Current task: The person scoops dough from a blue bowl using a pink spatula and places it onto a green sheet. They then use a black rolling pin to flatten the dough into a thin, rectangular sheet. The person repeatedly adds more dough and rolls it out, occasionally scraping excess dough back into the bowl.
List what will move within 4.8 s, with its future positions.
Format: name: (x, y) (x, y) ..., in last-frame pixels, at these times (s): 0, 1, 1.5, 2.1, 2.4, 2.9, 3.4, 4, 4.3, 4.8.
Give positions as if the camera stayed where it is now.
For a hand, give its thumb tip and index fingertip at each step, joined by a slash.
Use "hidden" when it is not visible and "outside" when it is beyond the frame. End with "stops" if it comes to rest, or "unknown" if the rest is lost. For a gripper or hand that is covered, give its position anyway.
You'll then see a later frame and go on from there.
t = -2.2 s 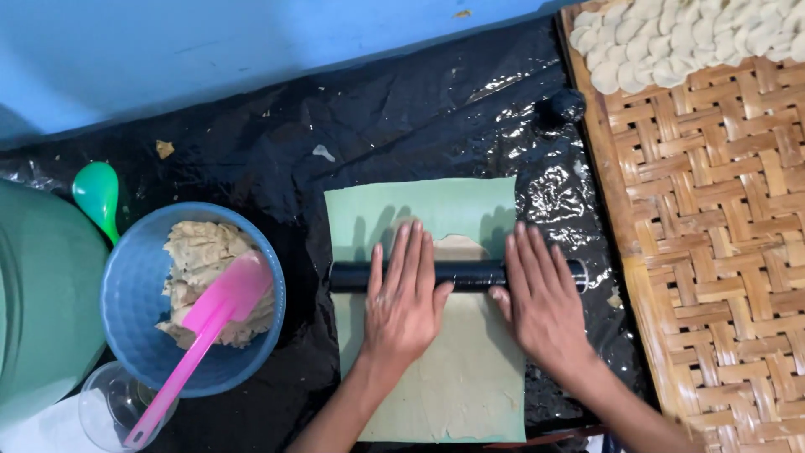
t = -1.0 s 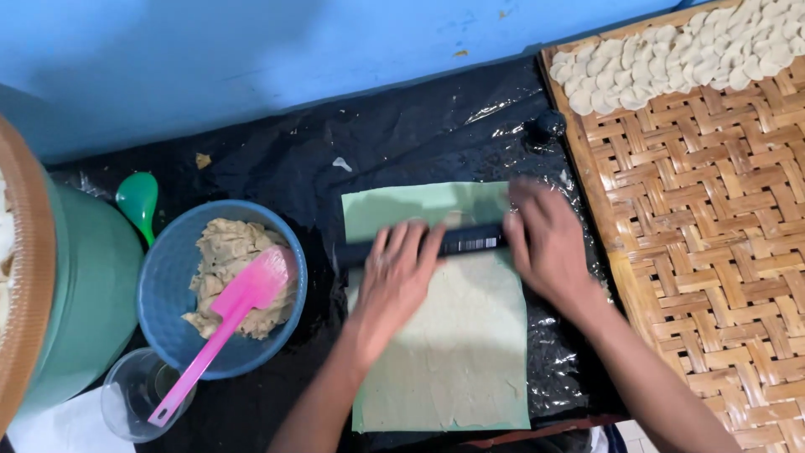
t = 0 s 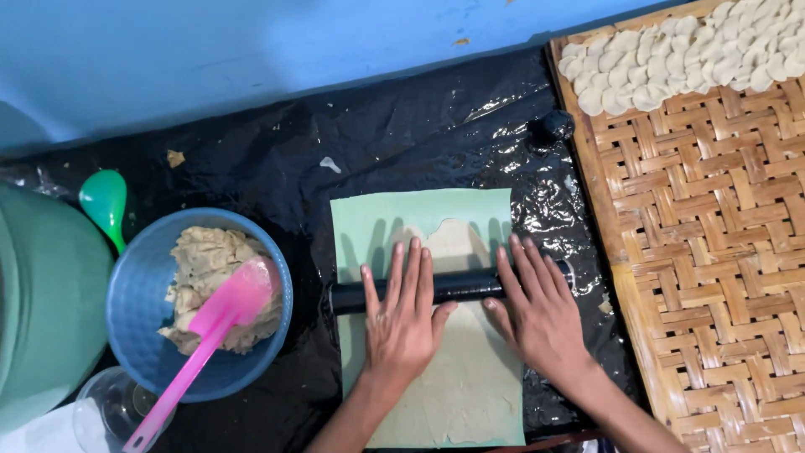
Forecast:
black rolling pin: (450, 287) (449, 209) (453, 269) (451, 197) (448, 185) (450, 204) (454, 199) (459, 160) stops
pink spatula: (214, 336) (214, 336) (214, 336) (214, 336) (214, 336) (221, 353) (189, 347) (205, 334) (187, 335) (203, 348)
left hand: (456, 304)/(422, 250) (451, 263)/(450, 217) (443, 304)/(444, 266) (446, 161)/(402, 113) (423, 191)/(396, 153) (215, 396)/(187, 383) (164, 414)/(151, 390) (158, 383)/(170, 386) (193, 324)/(204, 328) (234, 301)/(220, 320)
right hand: (487, 300)/(504, 247) (500, 147)/(507, 141) (508, 282)/(516, 252) (494, 162)/(506, 130) (499, 133)/(508, 147) (456, 172)/(479, 161) (438, 253)/(459, 211) (356, 229)/(363, 193) (262, 296)/(250, 247) (267, 299)/(252, 248)

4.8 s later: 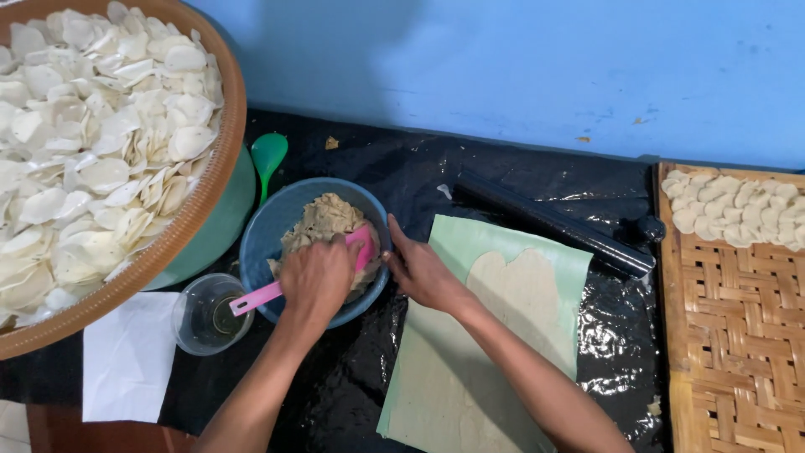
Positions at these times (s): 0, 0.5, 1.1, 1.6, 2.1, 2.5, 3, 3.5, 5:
black rolling pin: (553, 224) (553, 224) (553, 224) (553, 224) (553, 224) (553, 224) (553, 224) (561, 228) (521, 286)
pink spatula: (307, 277) (328, 274) (525, 306) (521, 302) (520, 308) (524, 309) (329, 285) (342, 277) (342, 277)
left hand: (359, 245)/(338, 257) (351, 260)/(338, 268) (527, 322)/(556, 301) (512, 313)/(565, 312) (508, 317)/(565, 309) (518, 326)/(571, 309) (347, 300)/(347, 268) (498, 301)/(499, 265) (546, 303)/(556, 270)
right hand: (385, 254)/(389, 212) (415, 249)/(412, 218) (615, 271)/(618, 259) (608, 262)/(611, 257) (605, 263)/(608, 258) (604, 262)/(609, 257) (599, 258)/(609, 249) (650, 277)/(673, 247) (596, 253)/(597, 250)

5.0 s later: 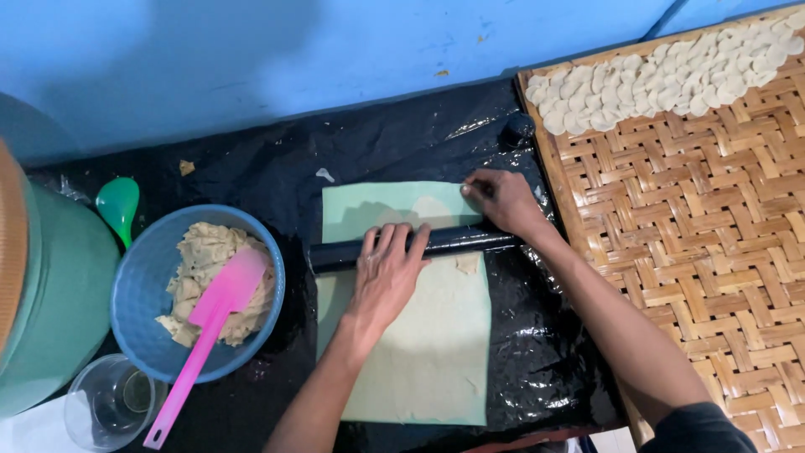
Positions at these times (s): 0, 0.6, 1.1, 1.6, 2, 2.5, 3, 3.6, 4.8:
black rolling pin: (421, 244) (426, 249) (422, 297) (428, 262) (428, 228) (423, 285) (435, 298) (428, 281) (415, 255)
green sheet with flattened dough: (405, 302) (391, 273) (391, 273) (391, 273) (391, 273) (391, 273) (389, 308) (382, 318) (382, 318)
left hand: (427, 260)/(424, 224) (432, 267)/(443, 228) (430, 311)/(431, 272) (447, 272)/(439, 230) (451, 199)/(428, 157) (406, 308)/(425, 266) (444, 315)/(440, 281) (437, 293)/(432, 247) (421, 273)/(416, 236)
right hand: (463, 190)/(466, 186) (487, 218)/(494, 188) (484, 317)/(494, 271) (491, 260)/(499, 217) (483, 193)/(493, 155) (489, 290)/(493, 251) (465, 212)/(458, 192) (474, 290)/(491, 246) (476, 234)/(480, 206)

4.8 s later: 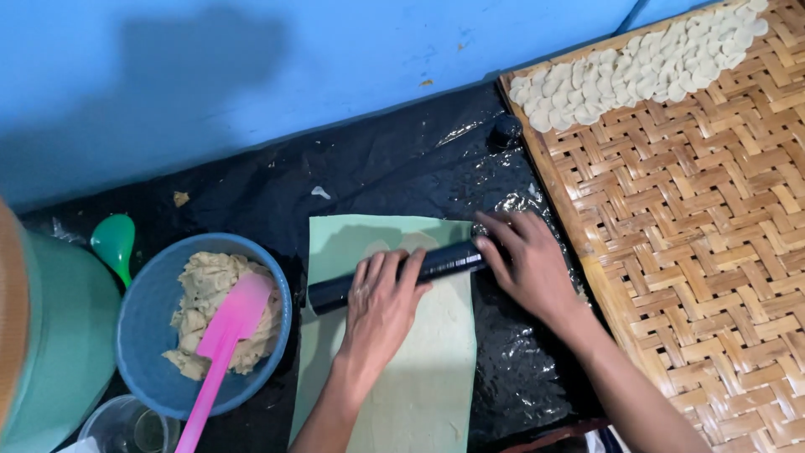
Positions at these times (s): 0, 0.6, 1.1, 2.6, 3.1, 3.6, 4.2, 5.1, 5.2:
black rolling pin: (419, 268) (423, 244) (417, 240) (442, 261) (431, 262) (432, 293) (420, 238) (419, 246) (417, 260)
left hand: (428, 287)/(420, 250) (439, 231)/(409, 193) (423, 259)/(415, 221) (443, 253)/(414, 208) (444, 244)/(414, 200) (428, 326)/(424, 277) (420, 207)/(393, 173) (420, 262)/(415, 228) (420, 275)/(418, 241)
right hand: (479, 243)/(480, 215) (465, 228)/(475, 186) (457, 178)/(470, 171) (483, 236)/(500, 192) (475, 228)/(492, 187) (481, 293)/(504, 238) (452, 212)/(464, 172) (469, 223)/(475, 203) (468, 252)/(474, 221)

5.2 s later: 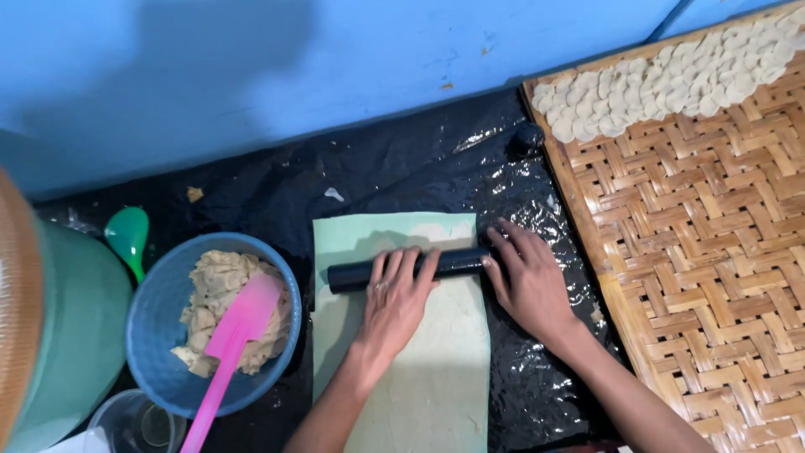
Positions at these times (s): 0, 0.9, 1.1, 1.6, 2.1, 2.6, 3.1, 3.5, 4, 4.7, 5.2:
black rolling pin: (434, 266) (430, 216) (424, 205) (348, 245) (338, 264) (341, 253) stops
pink spatula: (231, 354) (231, 354) (231, 354) (231, 354) (231, 354) (244, 329) (208, 363) (204, 312) (220, 325) (225, 346) (428, 275)
green sheet with flattened dough: (401, 337) (401, 337) (401, 337) (425, 325) (474, 326) (459, 332) stops
left hand: (436, 280)/(435, 246) (439, 236)/(424, 199) (434, 227)/(412, 193) (359, 245)/(333, 235) (352, 261)/(320, 249) (244, 360)/(223, 341) (205, 349)/(209, 374) (204, 298)/(208, 299) (227, 296)/(225, 330) (225, 326)/(223, 344) (428, 306)/(415, 257)
right hand: (486, 260)/(494, 229) (529, 138)/(515, 137) (554, 175)/(537, 173) (493, 205)/(489, 212) (537, 199)/(534, 205) (401, 260)/(398, 238) (282, 309)/(280, 265) (284, 308)/(280, 266) (287, 316)/(283, 280) (297, 311)/(290, 272) (539, 194)/(535, 184)

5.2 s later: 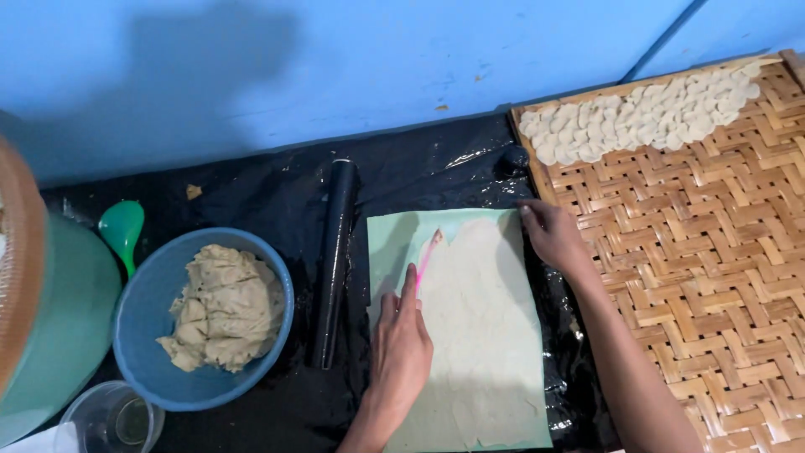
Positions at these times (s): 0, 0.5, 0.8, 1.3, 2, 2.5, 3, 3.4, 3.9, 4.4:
pink spatula: (416, 283) (418, 290) (417, 297) (407, 297) (156, 386) (155, 353) (202, 346) (223, 356) (366, 372) (363, 394)
left hand: (416, 311)/(406, 263) (426, 316)/(427, 263) (432, 319)/(422, 267) (417, 325)/(414, 265) (173, 352)/(170, 373) (177, 323)/(182, 334) (229, 303)/(224, 321) (219, 335)/(227, 343) (374, 409)/(369, 342) (368, 438)/(370, 366)
right hand: (525, 209)/(521, 200) (521, 214)/(511, 212) (512, 222)/(511, 212) (504, 229)/(505, 220) (393, 287)/(390, 265) (272, 320)/(280, 267) (278, 319)/(286, 268) (315, 308)/(309, 273) (489, 243)/(476, 230) (465, 244)/(457, 227)

